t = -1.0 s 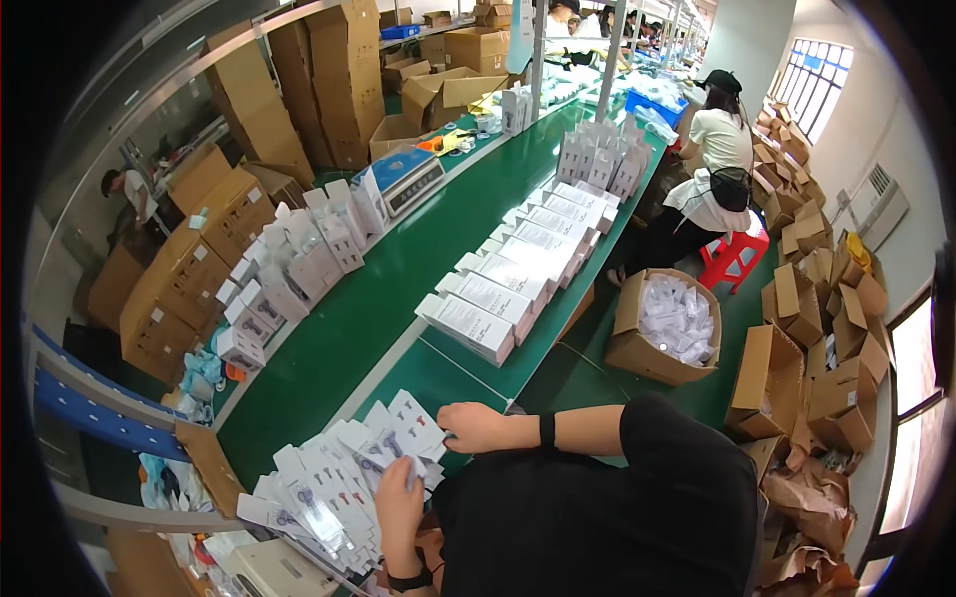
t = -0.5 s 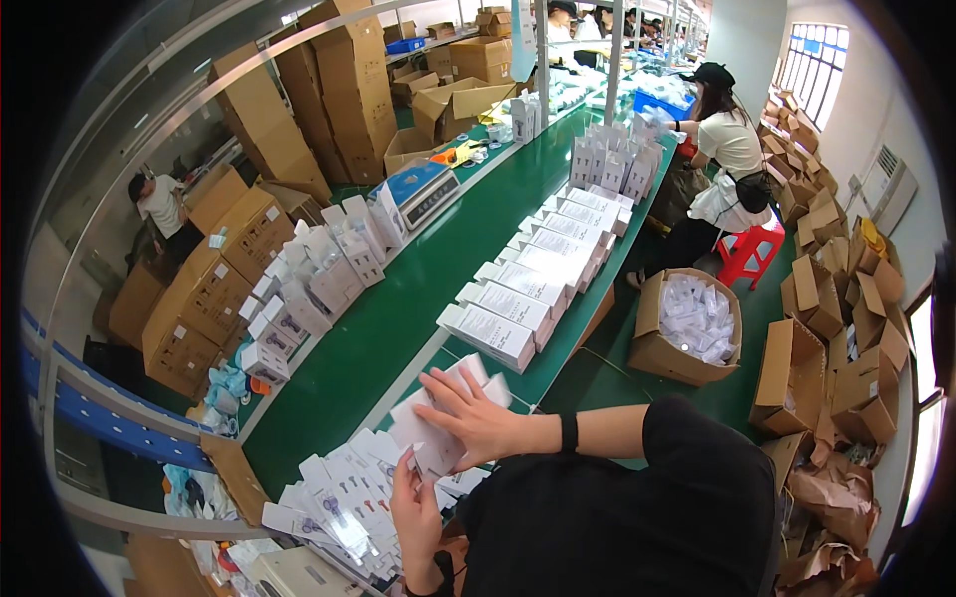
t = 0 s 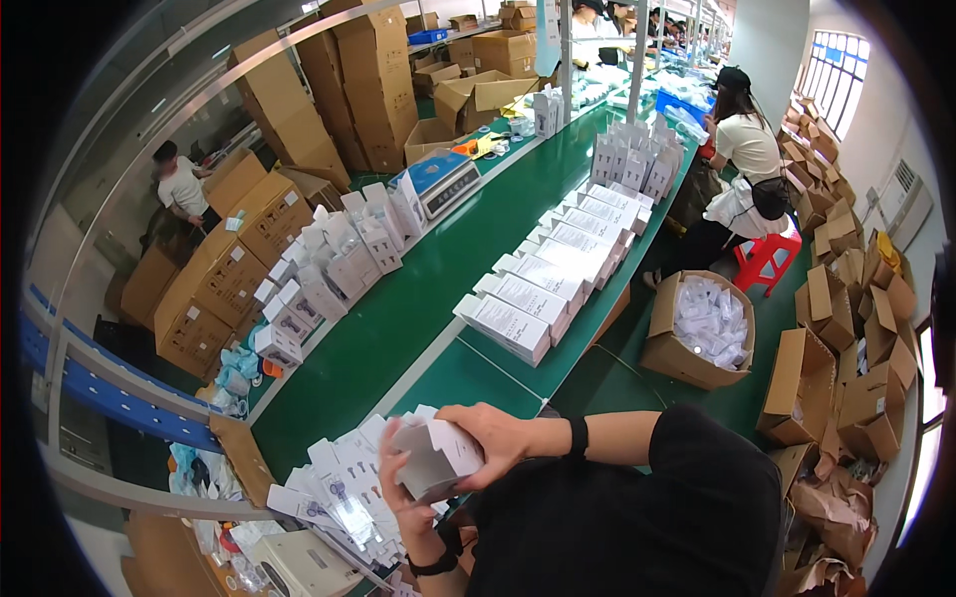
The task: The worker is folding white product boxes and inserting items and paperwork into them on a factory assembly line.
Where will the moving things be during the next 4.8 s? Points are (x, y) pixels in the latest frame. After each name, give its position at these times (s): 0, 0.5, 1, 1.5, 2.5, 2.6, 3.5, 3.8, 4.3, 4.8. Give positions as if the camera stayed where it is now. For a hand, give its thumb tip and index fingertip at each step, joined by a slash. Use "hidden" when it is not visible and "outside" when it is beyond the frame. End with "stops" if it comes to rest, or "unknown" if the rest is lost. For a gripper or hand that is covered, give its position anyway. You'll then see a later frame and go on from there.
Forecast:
white product box: (438, 455) (475, 396) (499, 364) (571, 338) (563, 218) stops
white product box: hidden hidden hidden (465, 420) (465, 420) (465, 420) (463, 407) (489, 371) (467, 380) (501, 356)
left hand: (419, 478)/(371, 443) (455, 395)/(444, 374) (478, 383)/(473, 367) (524, 373)/(512, 361) (482, 485)/(468, 462) (477, 485)/(466, 463) (463, 425)/(437, 387) (492, 391)/(467, 357) (441, 387)/(441, 370) (458, 391)/(452, 383)
right hand: (457, 476)/(430, 426) (479, 393)/(462, 367) (498, 362)/(481, 343) (537, 353)/(524, 328) (588, 239)/(584, 213) (573, 265)/(570, 241) (500, 427)/(456, 371) (495, 357)/(473, 327) (470, 369)/(446, 355) (457, 366)/(441, 346)

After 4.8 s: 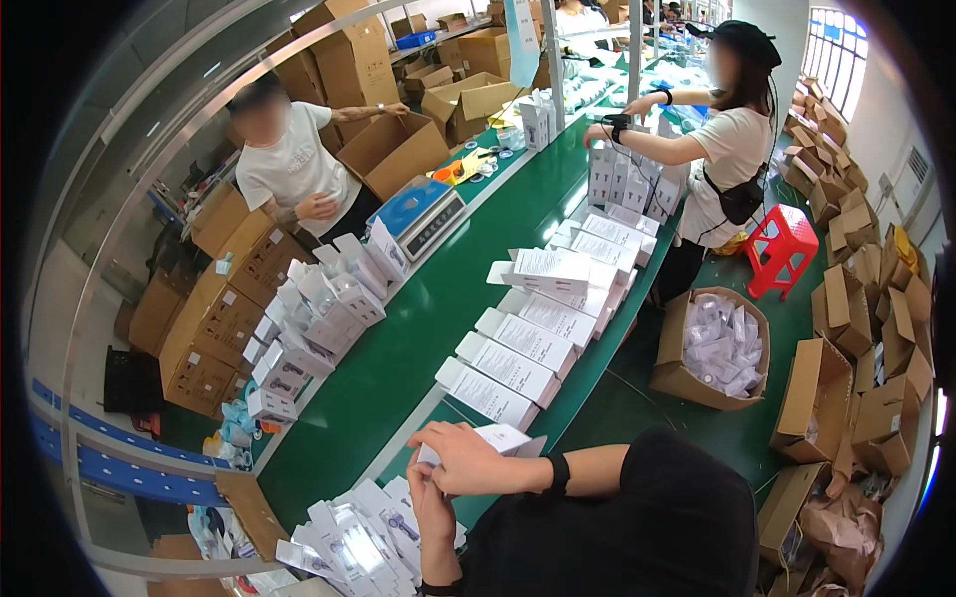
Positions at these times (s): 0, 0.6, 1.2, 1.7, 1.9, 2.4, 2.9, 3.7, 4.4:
white product box: (478, 446) (434, 378) (508, 310) (544, 294) stops
white product box: hidden (411, 524) (411, 524) (427, 503) (429, 499) (426, 508) (397, 475) (465, 453) (447, 437)
left hand: (438, 478)/(431, 469) (462, 514)/(424, 494) (467, 552)/(448, 528) (385, 530)/(382, 516) (399, 516)/(390, 498) (416, 528)/(392, 512) (416, 509)/(357, 478) (444, 481)/(432, 477) (457, 495)/(420, 480)
right hand: (430, 464)/(414, 442) (483, 415)/(466, 388) (540, 344)/(535, 318) (474, 510)/(429, 472) (465, 536)/(396, 502) (460, 524)/(413, 487) (417, 499)/(391, 453) (452, 473)/(429, 452) (482, 456)/(471, 419)

